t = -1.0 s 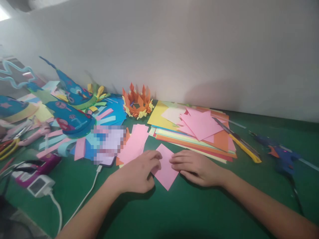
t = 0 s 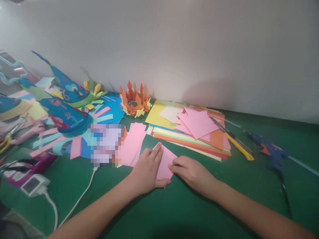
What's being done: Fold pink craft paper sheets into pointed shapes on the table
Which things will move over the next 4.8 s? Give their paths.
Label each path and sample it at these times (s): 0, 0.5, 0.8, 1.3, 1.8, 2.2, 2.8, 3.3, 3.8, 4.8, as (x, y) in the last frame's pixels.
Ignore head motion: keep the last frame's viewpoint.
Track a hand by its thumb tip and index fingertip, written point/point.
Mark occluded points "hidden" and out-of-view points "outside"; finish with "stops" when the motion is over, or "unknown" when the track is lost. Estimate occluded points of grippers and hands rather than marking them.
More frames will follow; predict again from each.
pink paper folded into a triangle: (163, 163) (162, 164) (162, 164) (161, 154) (160, 154) (159, 153) (159, 154) (159, 154) (159, 152) (161, 154)
left hand: (171, 183)/(163, 150) (162, 189)/(162, 162) (160, 181)/(159, 165) (150, 155)/(152, 151) (151, 156)/(152, 157) (146, 158)/(153, 158) (145, 156)/(153, 159) (146, 160)/(153, 158) (147, 159)/(153, 158) (153, 157)/(158, 148)
right hand: (172, 168)/(171, 171) (174, 168)/(171, 162) (173, 173)/(169, 163) (174, 154)/(169, 152) (173, 155)/(166, 154) (173, 155)/(166, 153) (176, 155)/(166, 153) (175, 154)/(166, 152) (174, 154)/(166, 152) (169, 158)/(164, 146)

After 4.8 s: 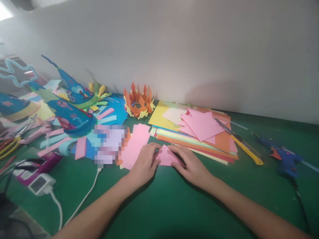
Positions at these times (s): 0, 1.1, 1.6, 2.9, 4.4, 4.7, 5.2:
pink paper folded into a triangle: (165, 157) (179, 158) (180, 158) (172, 167) (167, 158) stops
left hand: (157, 159)/(162, 150) (167, 158)/(162, 154) (163, 154)/(160, 155) (166, 165)/(168, 167) (162, 159)/(166, 163) stops
right hand: (173, 161)/(168, 148) (183, 147)/(183, 152) (186, 147)/(186, 153) (175, 159)/(172, 161) (182, 155)/(176, 157) (184, 155)/(181, 157) (184, 157)/(181, 162)

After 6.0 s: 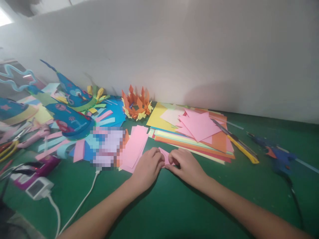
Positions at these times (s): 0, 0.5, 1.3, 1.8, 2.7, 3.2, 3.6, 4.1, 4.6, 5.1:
left hand: (162, 161)/(163, 162) (165, 168)/(160, 166) (159, 162)/(161, 159) (157, 159)/(160, 161) (160, 163)/(163, 165) (161, 163)/(161, 167) (159, 164)/(159, 169) (156, 173)/(162, 170) (153, 181)/(163, 172) (155, 179)/(162, 167)
right hand: (165, 165)/(172, 164) (165, 168)/(170, 161) (171, 157)/(171, 158) (170, 160)/(167, 162) (170, 162)/(168, 166) (169, 164)/(170, 165) (169, 166)/(168, 167) (171, 166)/(167, 167) (173, 163)/(168, 163) (166, 163)/(161, 160)

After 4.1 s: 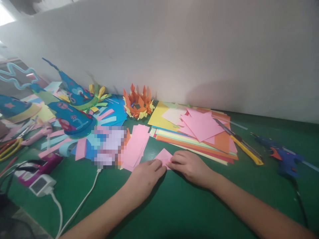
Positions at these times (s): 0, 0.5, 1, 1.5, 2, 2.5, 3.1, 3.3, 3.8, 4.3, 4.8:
pink paper folded into a triangle: (164, 159) (164, 160) (162, 160) (165, 160) (169, 162) (167, 157) (167, 159) (170, 157) (181, 151) (183, 148) (190, 155)
left hand: (158, 173)/(163, 170) (155, 181)/(164, 172) (157, 179)/(164, 167) (161, 176)/(162, 174) (168, 173)/(165, 172) (168, 164)/(166, 164) (173, 142)/(173, 142) (172, 145)/(175, 143) (176, 143)/(176, 144) (176, 143)/(179, 143) (176, 148)/(180, 150)
right hand: (172, 166)/(168, 166) (175, 163)/(169, 163) (168, 162)/(163, 160) (181, 161)/(173, 161) (185, 160)/(176, 163) (177, 167)/(168, 160) (183, 169)/(170, 165) (182, 168)/(172, 163) (191, 161)/(181, 156) (188, 156)/(180, 148) (202, 140)/(202, 129)

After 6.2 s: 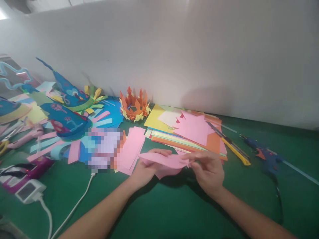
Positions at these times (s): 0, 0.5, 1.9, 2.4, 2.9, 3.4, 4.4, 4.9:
left hand: (166, 159)/(166, 156) (156, 153)/(156, 147) unknown
right hand: (190, 164)/(193, 158) (181, 159)/(183, 157) (174, 173)/(171, 172) (176, 164)/(181, 170) (184, 159)/(182, 140) (172, 166)/(167, 164) (172, 156)/(170, 158) (171, 156)/(168, 156)

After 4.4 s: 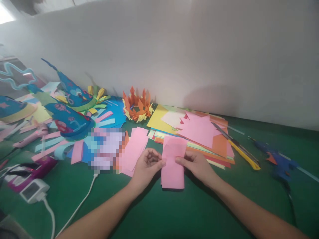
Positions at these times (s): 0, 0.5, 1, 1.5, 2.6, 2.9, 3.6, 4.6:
pink paper sheet: (173, 163) (173, 162) (172, 162) (164, 159) stops
left hand: (166, 161)/(157, 157) (166, 161)/(157, 158) (164, 161)/(158, 162) (157, 157)/(161, 155) (156, 163)/(161, 158) (159, 172)/(165, 160) (166, 174)/(167, 159) (165, 171)/(166, 158)
right hand: (176, 158)/(174, 160) (175, 158)/(172, 158) (175, 158)/(172, 159) (171, 172)/(169, 171) (167, 185)/(158, 175) (168, 182)/(162, 177) (173, 180)/(173, 186) (173, 161)/(171, 152)

